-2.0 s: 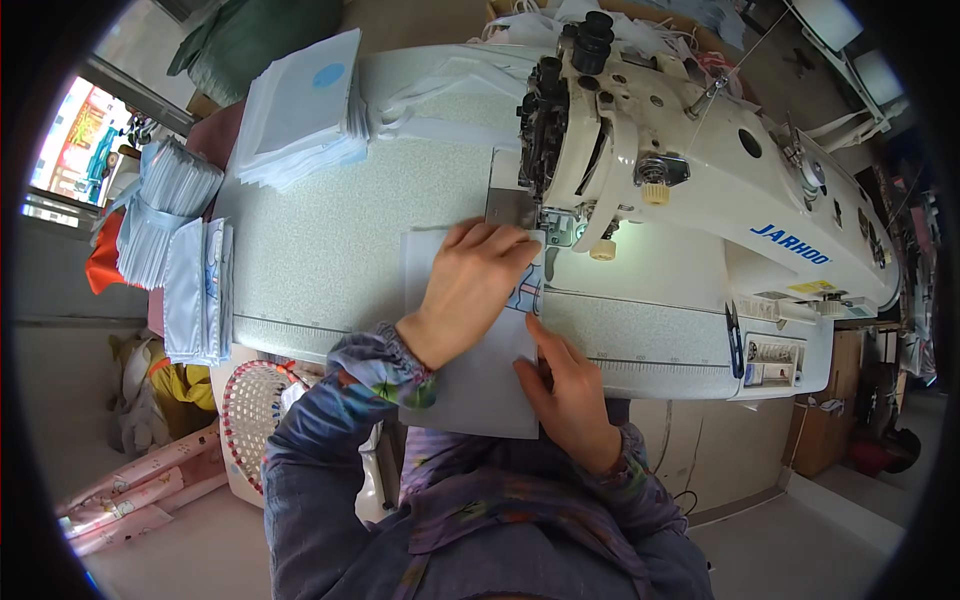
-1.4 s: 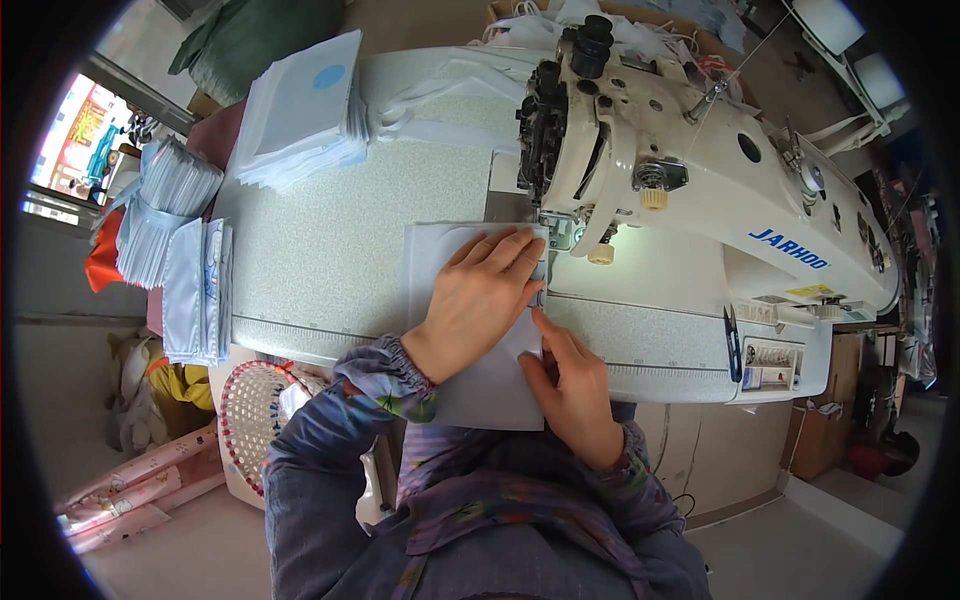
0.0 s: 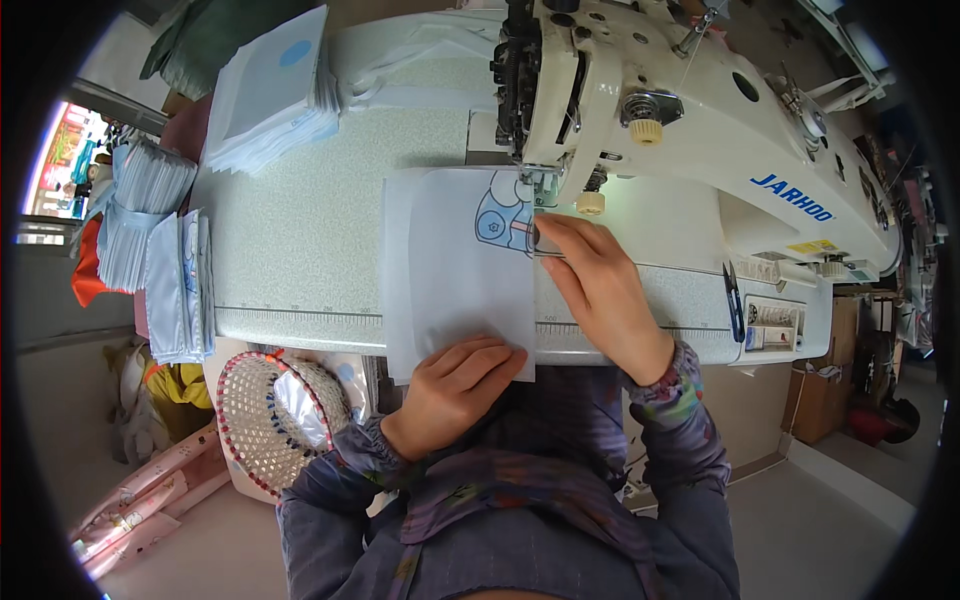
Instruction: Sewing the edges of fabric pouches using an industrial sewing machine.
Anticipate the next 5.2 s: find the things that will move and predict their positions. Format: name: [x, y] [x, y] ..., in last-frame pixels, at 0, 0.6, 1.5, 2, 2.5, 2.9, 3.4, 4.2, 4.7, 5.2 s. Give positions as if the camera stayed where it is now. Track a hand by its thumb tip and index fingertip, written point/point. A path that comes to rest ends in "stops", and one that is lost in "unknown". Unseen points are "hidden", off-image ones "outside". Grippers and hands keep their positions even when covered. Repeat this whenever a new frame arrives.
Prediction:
pale blue fabric pouch with cartoon print: [459, 273] [458, 199] [446, 116] [445, 266] [446, 253] [440, 254] [437, 250] [432, 197] [430, 157] [427, 162]
white fabric trimming strips: [408, 78] [408, 78] [408, 78] [408, 78] [408, 78] [467, 63] [452, 29] stops
left hand: [495, 382]/[519, 354] [487, 303]/[517, 276] [477, 190]/[503, 177] [512, 252]/[517, 216] [444, 197]/[458, 152] [472, 35]/[480, 23] [450, 175]/[472, 158] [466, 230]/[504, 232] [463, 184]/[503, 188] [455, 184]/[506, 183]
right hand: [555, 263]/[545, 223] [569, 247]/[531, 208] [565, 252]/[532, 210] [569, 252]/[535, 215] [570, 253]/[536, 219] [563, 247]/[533, 215] [567, 249]/[535, 217] [570, 260]/[534, 224] [564, 251]/[531, 212] [566, 249]/[531, 212]

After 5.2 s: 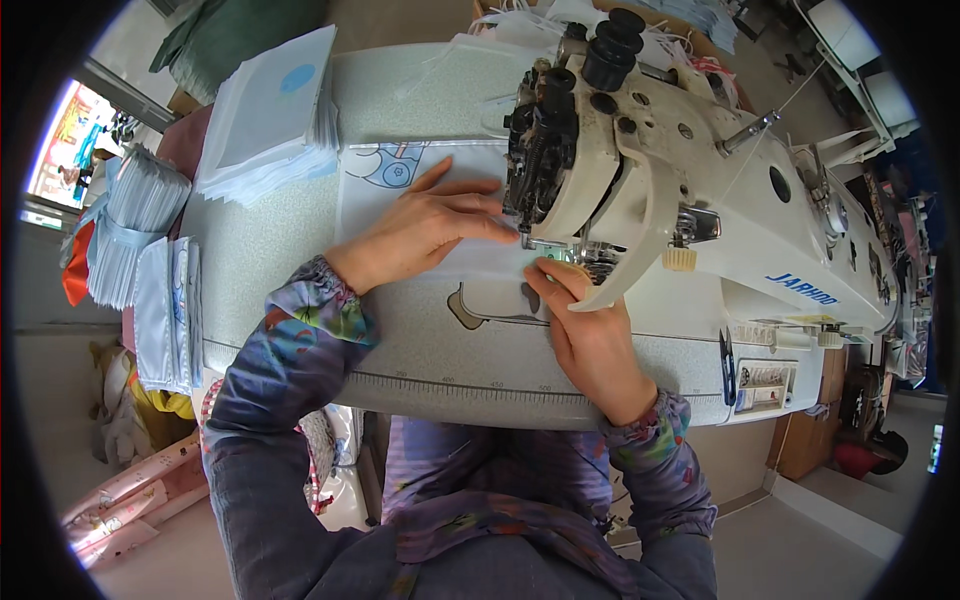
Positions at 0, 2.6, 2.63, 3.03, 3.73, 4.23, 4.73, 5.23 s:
pale blue fabric pouch with cartoon print: [427, 210] [466, 213] [465, 213] [423, 222] [429, 227] [421, 190] [422, 174] [155, 305]
left hand: [455, 235]/[508, 239] [448, 292]/[475, 286] [445, 287]/[475, 284] [470, 289]/[504, 273] [475, 292]/[513, 277] [486, 248]/[508, 238] [357, 208]/[358, 177] [148, 369]/[135, 363]
right hand: [565, 312]/[533, 274] [517, 333]/[525, 276] [517, 332]/[524, 276] [543, 308]/[528, 272] [559, 307]/[533, 273] [563, 310]/[538, 274] [566, 295]/[543, 266] [574, 283]/[557, 255]

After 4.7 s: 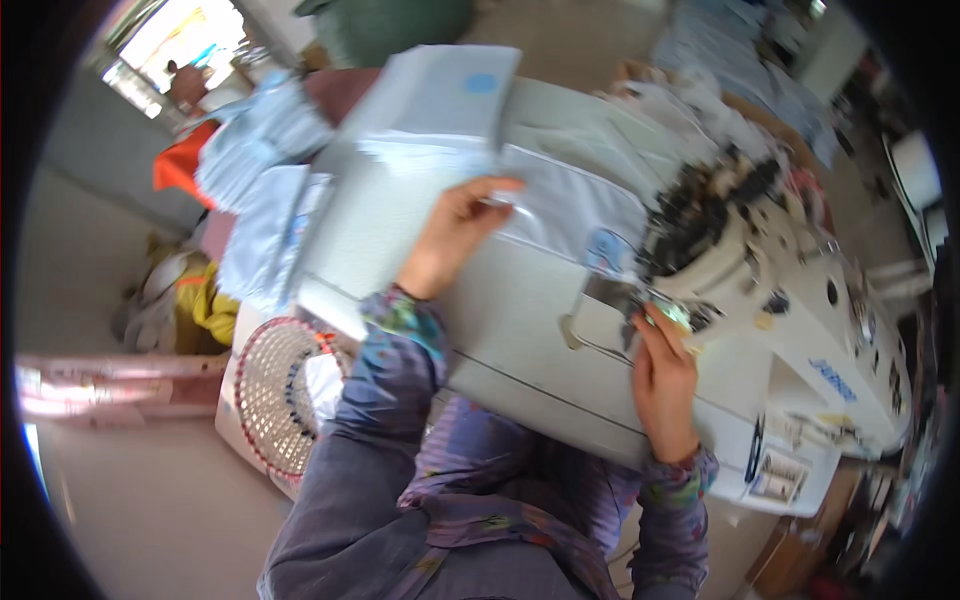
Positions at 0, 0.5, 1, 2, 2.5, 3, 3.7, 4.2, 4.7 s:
pale blue fabric pouch with cartoon print: [567, 210] [276, 216] stops
pale blue fabric pouch with blue circle: [446, 93] [446, 93] [465, 91] [544, 366] [541, 369] [548, 369] [562, 364] [564, 353] [565, 351]
left hand: [513, 216]/[521, 191] [241, 268]/[230, 257] [466, 149]/[476, 111] [556, 380]/[566, 348] [600, 301]/[590, 286] [602, 308]/[608, 292] [612, 327]/[630, 309] [555, 422]/[567, 406] [535, 444]/[576, 431]
right hand: [653, 351]/[643, 321] [662, 344]/[657, 316] [658, 347]/[657, 320] [583, 402]/[601, 361] [574, 405]/[597, 363] [577, 401]/[600, 366] [592, 401]/[617, 361] [573, 454]/[611, 403] [616, 421]/[627, 385]

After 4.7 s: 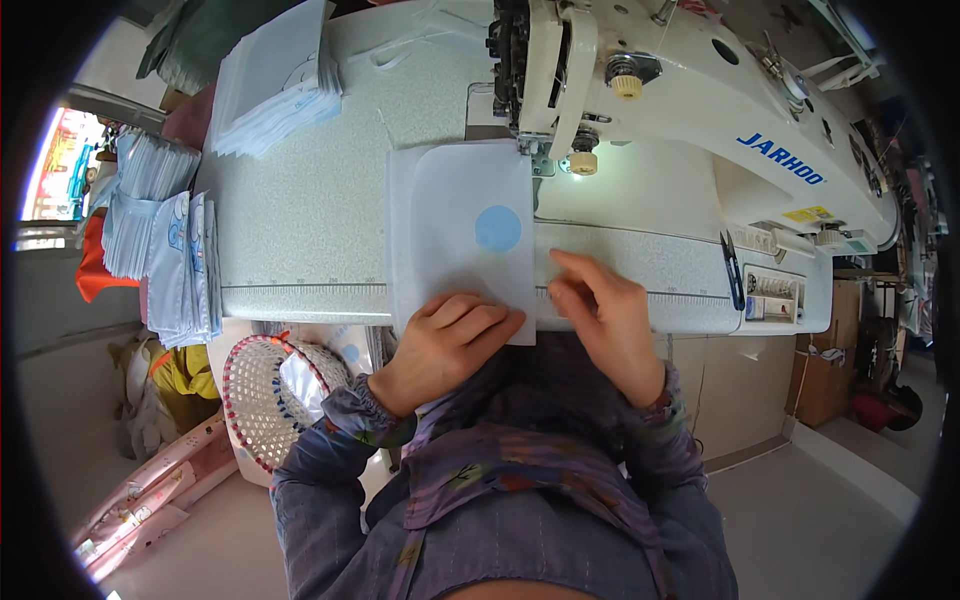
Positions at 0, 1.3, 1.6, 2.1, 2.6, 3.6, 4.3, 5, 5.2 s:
pale blue fabric pouch with blue circle: [462, 240] [449, 107] [447, 97] [425, 206] [438, 223] [428, 149] [427, 132] [488, 251] [486, 247]
left hand: [486, 347]/[518, 317] [478, 190]/[507, 175] [485, 172]/[505, 164] [485, 209]/[490, 172] [513, 224]/[518, 178] [470, 185]/[507, 181] [470, 158]/[510, 151] [523, 229]/[525, 178] [522, 227]/[524, 177]
right hand: [555, 289]/[548, 248] [568, 220]/[531, 183] [569, 221]/[532, 184] [569, 218]/[533, 180] [565, 220]/[530, 183] [565, 219]/[530, 188] [565, 215]/[531, 183] [567, 214]/[539, 182] [565, 213]/[539, 183]

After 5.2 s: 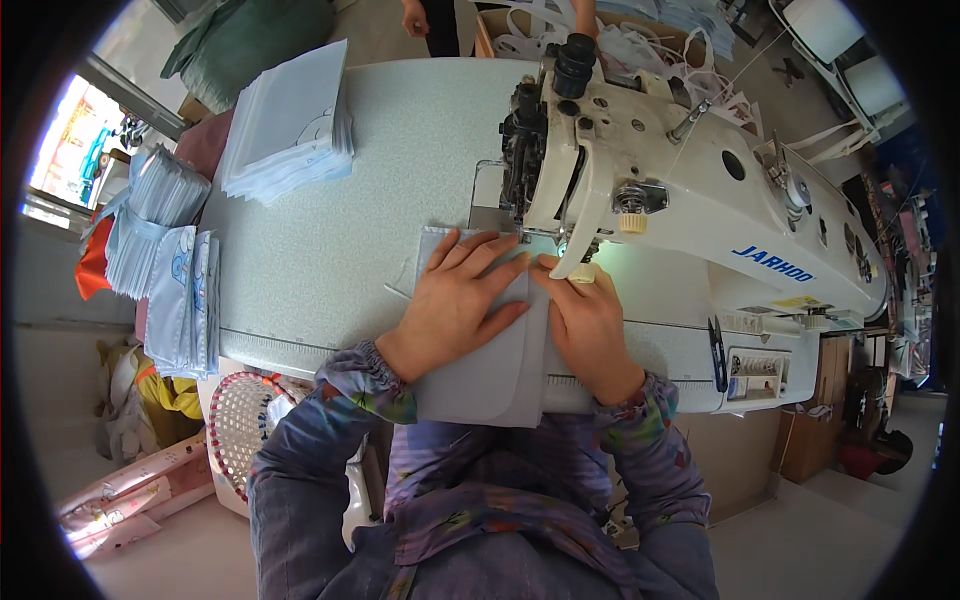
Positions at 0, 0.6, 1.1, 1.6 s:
pale blue fabric pouch with blue circle: [480, 325] [475, 320] [478, 284] [476, 223]
left hand: [516, 307]/[522, 258] [400, 348]/[434, 318] [443, 360]/[460, 348] [454, 293]/[468, 282]
right hand: [559, 296]/[536, 266] [513, 321]/[525, 270] stops

